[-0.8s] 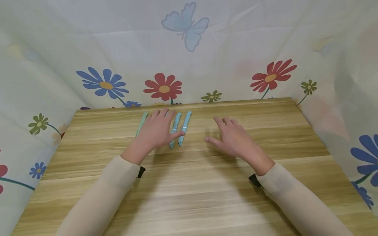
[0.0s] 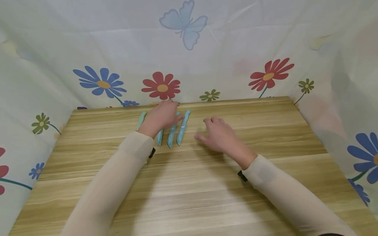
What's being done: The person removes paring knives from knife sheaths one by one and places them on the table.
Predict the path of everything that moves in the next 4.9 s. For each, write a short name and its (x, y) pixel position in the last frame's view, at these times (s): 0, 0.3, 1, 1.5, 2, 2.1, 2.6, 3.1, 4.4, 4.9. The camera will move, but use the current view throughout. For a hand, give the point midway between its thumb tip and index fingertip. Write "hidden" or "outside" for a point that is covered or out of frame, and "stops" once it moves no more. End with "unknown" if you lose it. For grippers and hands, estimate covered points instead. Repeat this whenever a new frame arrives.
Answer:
blue-handled paring knife: (184, 124) (184, 124) (184, 125) (185, 126) (188, 125) (188, 125) (189, 124) (192, 120) stops
blue knife sheath: (181, 136) (181, 136) (181, 136) (184, 136) (189, 134) (189, 134) (191, 133) (194, 129) (205, 124) (206, 124)
right hand: (196, 129) (193, 130) (187, 133) (186, 134) (187, 138) (188, 138) (190, 138) (194, 135) (204, 128) (205, 126)

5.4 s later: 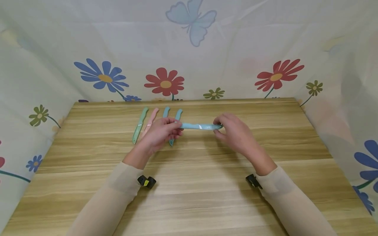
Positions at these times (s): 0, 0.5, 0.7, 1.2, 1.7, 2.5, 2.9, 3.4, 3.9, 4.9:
blue-handled paring knife: (198, 127) (198, 130) (198, 131) (197, 132) (196, 132) (195, 132) (197, 135) stops
blue knife sheath: (211, 127) (211, 129) (211, 130) (210, 131) (209, 131) (209, 132) (209, 135) (209, 137) stops
left hand: (178, 123) (179, 127) (179, 128) (184, 127) (188, 131) (186, 132) (188, 134) (189, 135) (188, 136) (186, 137)
right hand: (210, 128) (210, 130) (210, 131) (210, 132) (209, 133) (208, 132) (202, 132) (202, 136) stops

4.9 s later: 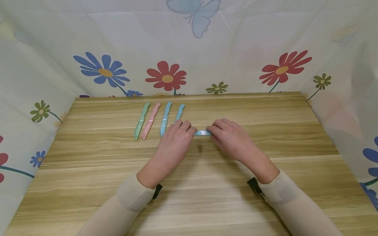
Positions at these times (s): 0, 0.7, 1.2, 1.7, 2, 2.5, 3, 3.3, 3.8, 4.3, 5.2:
blue-handled paring knife: (199, 133) (199, 133) (198, 133) (197, 132) (197, 131) (196, 131) (195, 131) (195, 131) (194, 132) (193, 130) (192, 130)

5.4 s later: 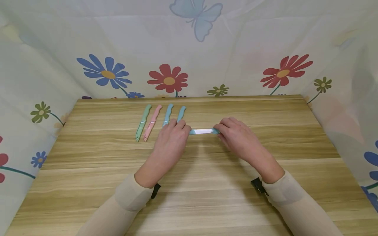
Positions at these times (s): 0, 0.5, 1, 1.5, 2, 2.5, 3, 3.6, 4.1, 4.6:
blue-handled paring knife: (193, 132) (192, 132) (192, 132) (191, 131) (191, 131) (196, 131) (208, 132) (224, 139) (232, 144) (237, 148)
blue knife sheath: (221, 132) (222, 132) (223, 132) (223, 132) (224, 132) (232, 130) (243, 131) (251, 138) (251, 148) (251, 151)
left hand: (183, 132) (182, 132) (182, 132) (180, 131) (181, 131) (185, 132) (198, 135) (216, 141) (224, 144) (230, 148)
right hand: (211, 133) (212, 133) (212, 132) (213, 131) (215, 130) (223, 130) (234, 131) (241, 134) (242, 141) (241, 143)

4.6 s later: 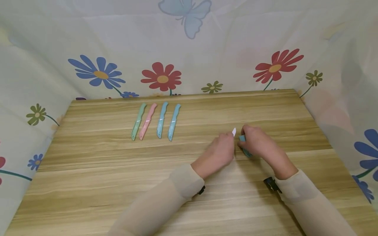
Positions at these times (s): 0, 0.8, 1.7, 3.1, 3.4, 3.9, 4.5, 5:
left hand: (225, 144) (230, 145) (230, 145) (189, 122) (177, 114) (173, 111) (174, 106) (174, 104)
right hand: (236, 139) (235, 139) (235, 138) (209, 127) (202, 126) (194, 128) stops

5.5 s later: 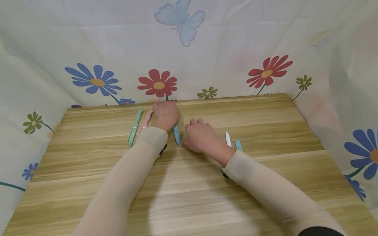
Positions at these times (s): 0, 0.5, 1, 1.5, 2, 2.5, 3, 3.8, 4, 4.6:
blue paring knife with sheath: (175, 129) (179, 128) (181, 126) (185, 119) (188, 118) (189, 118) (190, 119) (191, 122) stops
left hand: (170, 112) (169, 112) (168, 112) (171, 106) (175, 104) (173, 105) (169, 110) (165, 115) (165, 116) (168, 119)
right hand: (182, 137) (180, 139) (185, 136) (191, 131) (195, 129) (197, 128) (200, 124) (202, 122) (202, 122) (202, 125)

